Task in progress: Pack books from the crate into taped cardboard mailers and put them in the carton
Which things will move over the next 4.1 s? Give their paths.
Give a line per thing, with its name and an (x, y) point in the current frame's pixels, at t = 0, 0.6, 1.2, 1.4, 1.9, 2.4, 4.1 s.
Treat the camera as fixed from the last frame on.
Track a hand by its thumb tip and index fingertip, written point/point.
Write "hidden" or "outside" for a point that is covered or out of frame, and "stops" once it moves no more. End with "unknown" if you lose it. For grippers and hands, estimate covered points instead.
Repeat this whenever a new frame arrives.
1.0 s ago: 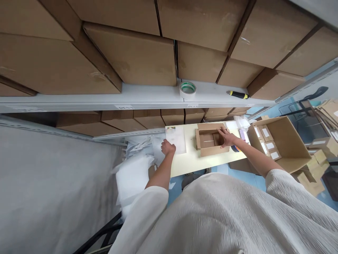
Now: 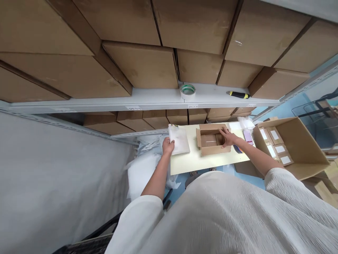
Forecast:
white foam-wrapped book: (192, 136) (219, 129) (223, 142) (223, 141) (223, 141) (223, 141) hidden
orange and blue tape dispenser: (238, 148) (238, 148) (238, 148) (238, 148) (238, 148) (238, 148) (239, 138)
right hand: (221, 149)/(218, 129) (221, 148)/(219, 128) (226, 146)/(229, 130) (229, 141)/(232, 129) (229, 135)/(227, 131) (229, 126)/(227, 122) (242, 141)/(239, 140)

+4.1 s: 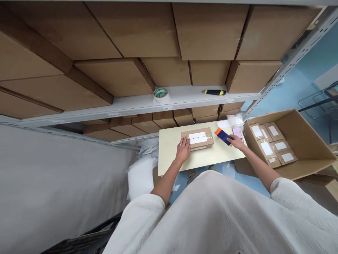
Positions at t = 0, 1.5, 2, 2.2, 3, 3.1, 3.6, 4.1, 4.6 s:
orange and blue tape dispenser: (223, 136) (204, 134) (199, 135) (197, 133) (197, 133) (196, 133) (197, 133) (199, 133) (229, 130)
left hand: (189, 146)/(190, 139) (196, 131)/(193, 130) (190, 136)/(184, 131) (180, 137)/(174, 134) (181, 141)/(177, 140) (182, 141)/(179, 139) (182, 142)/(181, 138) (190, 144)/(187, 133) (189, 144)/(188, 133)
right hand: (226, 139)/(225, 139) (209, 141)/(209, 134) (208, 140)/(206, 134) (208, 137)/(206, 132) (209, 137)/(207, 131) (209, 137)/(207, 132) (207, 137)/(206, 131) (210, 138)/(207, 133) (238, 134)/(234, 130)

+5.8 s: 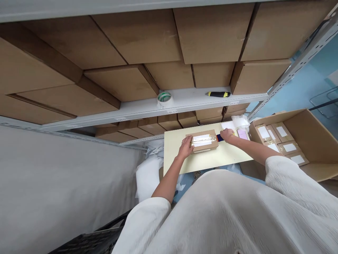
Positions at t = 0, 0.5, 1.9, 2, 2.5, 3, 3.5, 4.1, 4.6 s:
orange and blue tape dispenser: (221, 137) (231, 134) (191, 95) stops
left hand: (194, 146)/(193, 136) (193, 147)/(193, 136) (193, 147)/(195, 139) (193, 148)/(195, 139) (211, 147)/(215, 141) (228, 145)/(231, 139) (232, 139)/(233, 134) (231, 134)/(232, 130) (231, 123)/(229, 119)
right hand: (222, 142)/(221, 135) (231, 132)/(235, 135) (206, 122)/(204, 115) (213, 132)/(211, 126) (235, 143)/(232, 141) (241, 134)/(238, 132) (233, 124)/(235, 122) (235, 124)/(235, 124) (233, 122)/(231, 120)

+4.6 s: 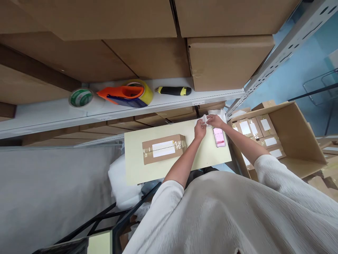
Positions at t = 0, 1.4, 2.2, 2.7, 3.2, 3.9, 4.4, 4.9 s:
white shipping label: (205, 119) (199, 122) (177, 137) (157, 144) (152, 155) (160, 152) (164, 150) (163, 151)
left hand: (205, 125)/(204, 119) (192, 127)/(192, 124) (169, 140)/(162, 130) (147, 153)/(143, 140) (138, 161)/(138, 148) (149, 154)/(143, 148) (154, 151)/(147, 143) (155, 152)/(150, 142)
right hand: (207, 123)/(206, 119) (215, 121)/(211, 121) (196, 135)/(195, 129) (165, 151)/(167, 148) (158, 155)/(161, 155) (170, 151)/(172, 142) (175, 148)/(177, 139) (176, 148)/(177, 141)

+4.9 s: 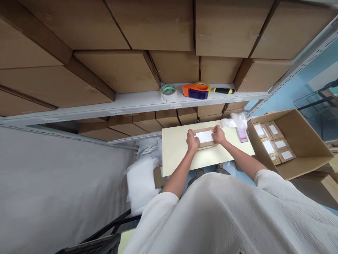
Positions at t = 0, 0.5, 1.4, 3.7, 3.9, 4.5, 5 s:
small cardboard mailer box: (205, 138) (204, 138) (213, 134) (290, 156) (289, 154) stops
white shipping label: (204, 136) (204, 137) (216, 133) (293, 156) (289, 154) stops
left hand: (196, 138)/(193, 129) (199, 142)/(204, 136) (206, 138)/(201, 129) (272, 150)/(272, 147) (268, 142)/(269, 140) (231, 144)/(231, 140) (190, 160)/(189, 155)
right hand: (214, 135)/(214, 130) (207, 139)/(205, 135) (217, 144)/(224, 130) (276, 156)/(273, 154) (272, 148)/(269, 146) (240, 141)/(237, 140) (202, 151)/(198, 152)

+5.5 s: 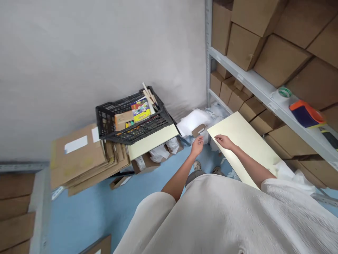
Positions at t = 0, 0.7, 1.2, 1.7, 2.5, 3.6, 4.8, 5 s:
colorful purple and yellow book: (140, 110) (140, 110) (138, 110) (144, 111) (136, 98) (224, 138) (231, 138) (233, 137)
left hand: (203, 140)/(204, 137) (147, 134)/(148, 130) (126, 125)/(127, 119) (137, 122)/(137, 118) (123, 110)/(121, 105) (216, 140)/(219, 138) (225, 133)/(228, 132) (225, 132)/(227, 130)
right hand: (217, 139)/(213, 139) (157, 131)/(153, 132) (139, 122)/(138, 119) (143, 118)/(145, 112) (124, 95)/(132, 90) (230, 147)/(232, 143) (231, 145)/(235, 144) (235, 143)/(240, 141)

